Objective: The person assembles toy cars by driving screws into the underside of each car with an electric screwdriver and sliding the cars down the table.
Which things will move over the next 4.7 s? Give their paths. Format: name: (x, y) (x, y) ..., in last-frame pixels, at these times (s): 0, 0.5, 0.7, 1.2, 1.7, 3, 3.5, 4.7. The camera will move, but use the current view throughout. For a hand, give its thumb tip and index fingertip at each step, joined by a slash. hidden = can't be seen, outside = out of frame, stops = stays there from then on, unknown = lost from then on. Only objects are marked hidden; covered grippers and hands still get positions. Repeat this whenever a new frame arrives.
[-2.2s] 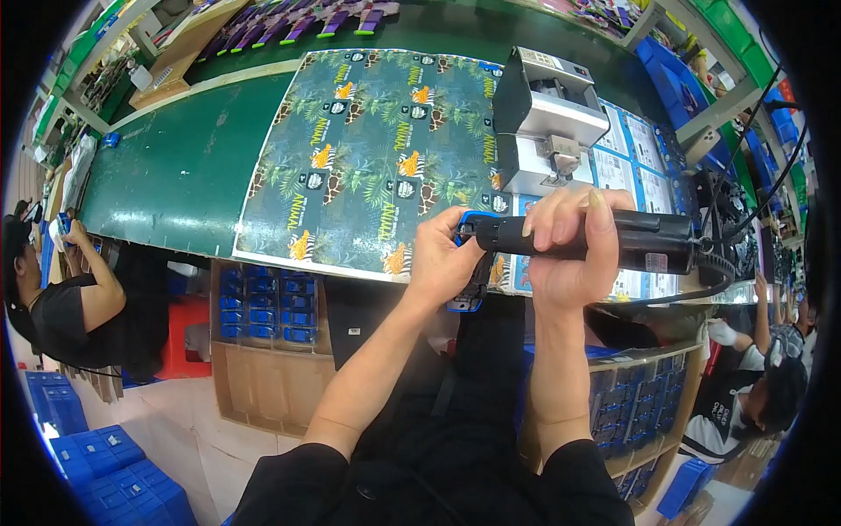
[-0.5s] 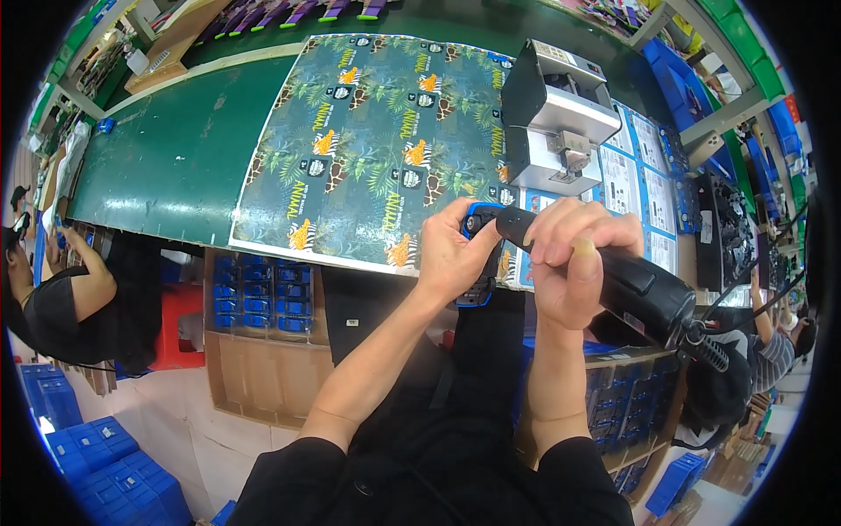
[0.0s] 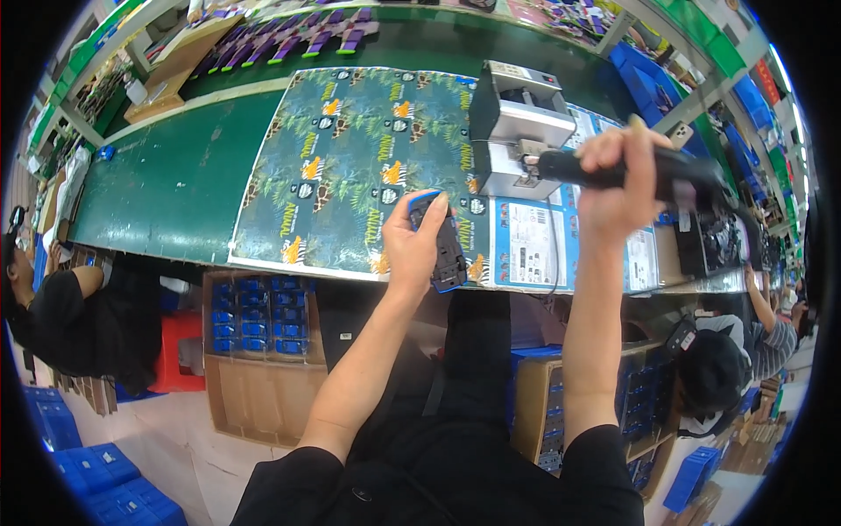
black electric screwdriver: (628, 172) (587, 116) (611, 182) (575, 249) (557, 256) (634, 222) (642, 232) (633, 227)
blue toy car: (439, 243) (463, 238) (463, 223) (457, 221) (452, 219) (341, 198) (177, 120) (177, 120)
blue toy car: (660, 199) (660, 199) (660, 199) (660, 199) (660, 199) hidden hidden (674, 182)
left hand: (449, 205)/(442, 196) (460, 230)/(436, 189) (463, 219)/(425, 180) (465, 225)/(444, 189) (459, 220)/(442, 191) (361, 236)/(366, 178) (369, 222)/(375, 186) (662, 174)/(654, 153)
right hand: (632, 129)/(631, 134) (556, 87)/(559, 114) (605, 142)/(599, 155) (569, 227)/(565, 225) (514, 244)/(533, 242) (635, 192)/(628, 203) (622, 206)/(627, 202) (612, 216)/(624, 211)

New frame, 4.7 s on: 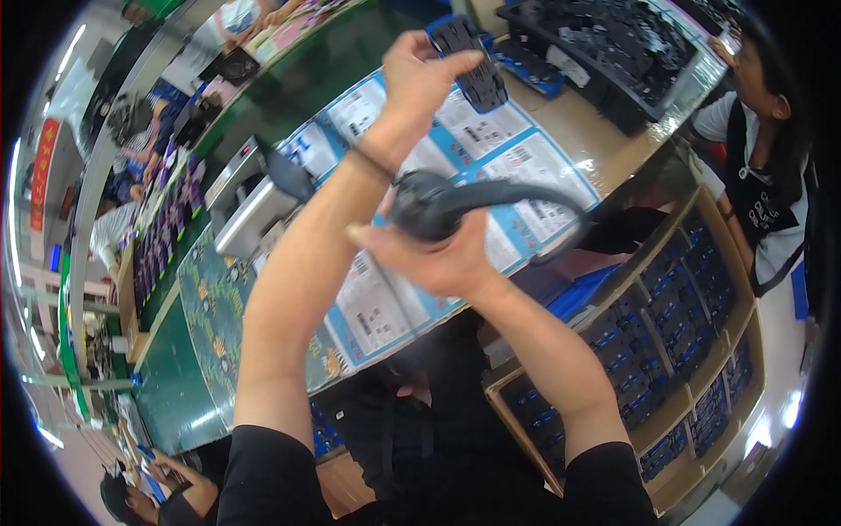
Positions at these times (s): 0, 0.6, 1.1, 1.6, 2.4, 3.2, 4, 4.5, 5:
black electric screwdriver: (423, 210) (506, 172) (509, 163) (389, 164) (387, 180) (392, 315) (373, 141) (279, 148) (388, 292)
blue toy car: (469, 63) (241, 398) (280, 398) (293, 392) (306, 380) (306, 382) (255, 368) (265, 366) (272, 362)
left hand: (471, 60)/(444, 47) (265, 346)/(283, 338) (296, 352)/(311, 344) (313, 347)/(324, 340) (317, 338)/(325, 330) (317, 343)/(321, 332) (275, 329)/(277, 313) (298, 332)/(279, 305) (295, 329)/(283, 309)
right hand: (367, 241)/(383, 213) (397, 200)/(409, 190) (392, 193)/(408, 187) (215, 256)/(211, 238) (228, 259)/(245, 255) (237, 390)/(250, 376) (187, 244)/(193, 232) (178, 241)/(202, 243) (235, 383)/(237, 375)

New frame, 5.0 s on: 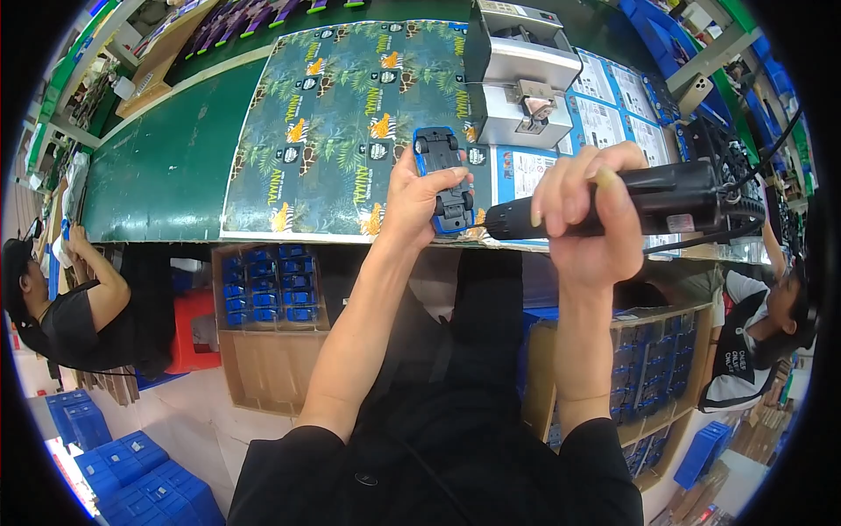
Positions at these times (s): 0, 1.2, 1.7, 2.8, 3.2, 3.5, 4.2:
black electric screwdriver: (605, 206) (572, 218) (642, 186) (629, 158) stops
blue toy car: (444, 183) (454, 183) (427, 185) (437, 240) (438, 310) (417, 335) (420, 336)
left hand: (465, 171)/(449, 145) (467, 166)/(457, 150) (419, 160)/(440, 148) (404, 215)/(428, 196) (420, 334)/(420, 302) (416, 361)/(414, 335) (424, 356)/(419, 337)
right hand: (615, 179)/(598, 172) (527, 206)/(549, 202) (641, 153)/(643, 156) (614, 267)/(646, 255) (429, 342)/(442, 310) (424, 363)/(427, 336) (423, 359)/(430, 339)

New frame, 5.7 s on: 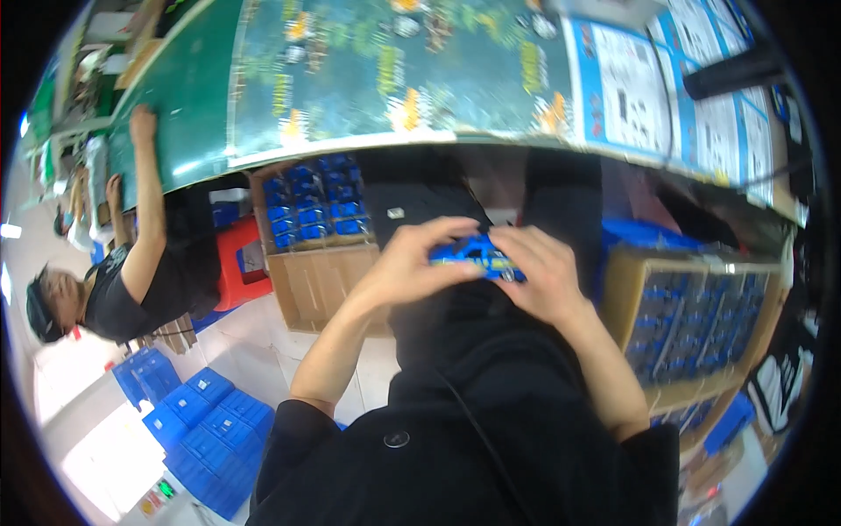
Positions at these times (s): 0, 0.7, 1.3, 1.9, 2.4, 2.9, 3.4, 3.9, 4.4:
blue toy car: (478, 259) (136, 83) (45, 202) stops
blue toy car: hidden hidden hidden (750, 50) (743, 228) (565, 183) (562, 196) (586, 214) (507, 97)
left hand: (475, 278)/(478, 231) (215, 103)/(197, 75) (345, 94)/(338, 96) (342, 97)/(335, 101) (683, 245)/(681, 189) (573, 171)/(584, 148) (577, 177)/(580, 154) (600, 240)/(599, 203) (529, 73)/(517, 43)
right hand: (501, 273)/(501, 239) (684, 218)/(704, 202) unknown

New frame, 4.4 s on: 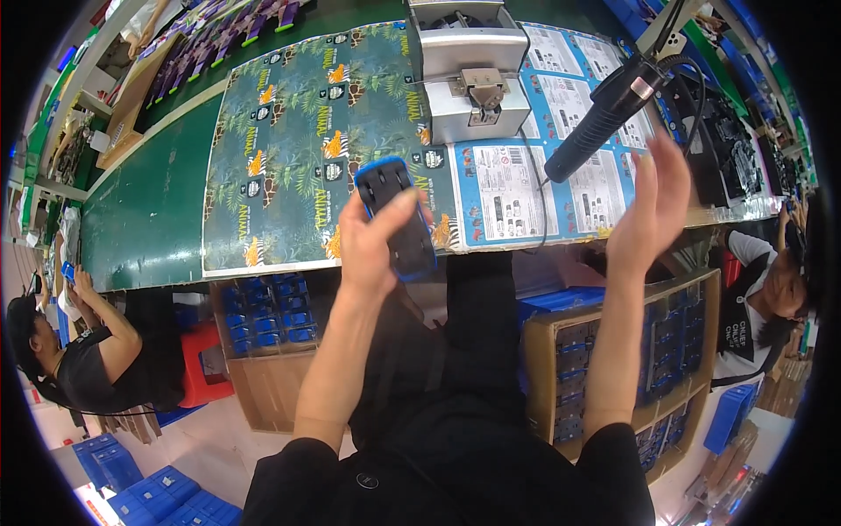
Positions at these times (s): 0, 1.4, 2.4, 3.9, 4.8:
black electric screwdriver: (602, 121) (525, 25) (504, 136) (543, 29) (499, 217)
blue toy car: (397, 220) (369, 184) (342, 209) (362, 185) (343, 193)
left hand: (409, 200)/(404, 173) (418, 183)/(415, 167) (429, 182)/(427, 168) (396, 191)/(389, 157) (413, 193)/(398, 157)
right hand: (643, 157)/(655, 136) (572, 2)/(548, 23) (534, 87)/(497, 95) outside/(495, 20) (465, 231)/(482, 199)

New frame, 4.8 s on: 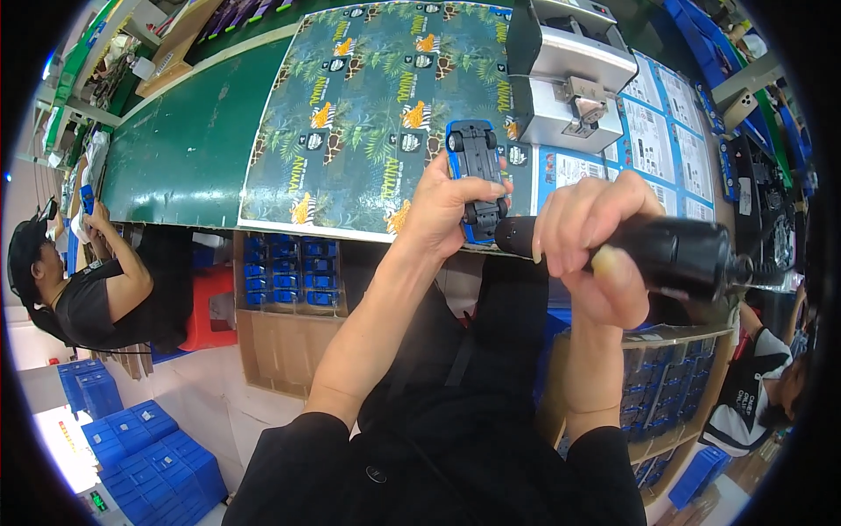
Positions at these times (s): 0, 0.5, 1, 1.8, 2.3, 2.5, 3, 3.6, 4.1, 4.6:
black electric screwdriver: (615, 250) (605, 249) (619, 274) (650, 216) (645, 204) (651, 210) (752, 320) (757, 307) (768, 249) (671, 75)
blue toy car: (477, 181) (458, 168) (447, 201) (343, 105) (172, 128) (120, 109) stops
blue toy car: hidden hidden hidden hidden hidden hidden (752, 190) (729, 181) (594, 209) (505, 221)
left hand: (498, 190)/(486, 148) (501, 187)/(493, 153) (479, 168)/(487, 158) (427, 135)/(414, 85) (265, 166)/(232, 117) (342, 188)/(324, 140) (706, 210)/(709, 186) (730, 181)/(717, 159) (559, 171)/(559, 159) (515, 203)/(514, 193)
right hand: (598, 260)/(607, 229) (588, 301)/(603, 242) (637, 322)/(631, 254) (643, 185)/(645, 183) (649, 176)/(647, 183) (652, 185)/(651, 189) (731, 316)/(734, 305) (730, 304)/(735, 287) (790, 235)/(775, 222) (621, 24)/(635, 45)

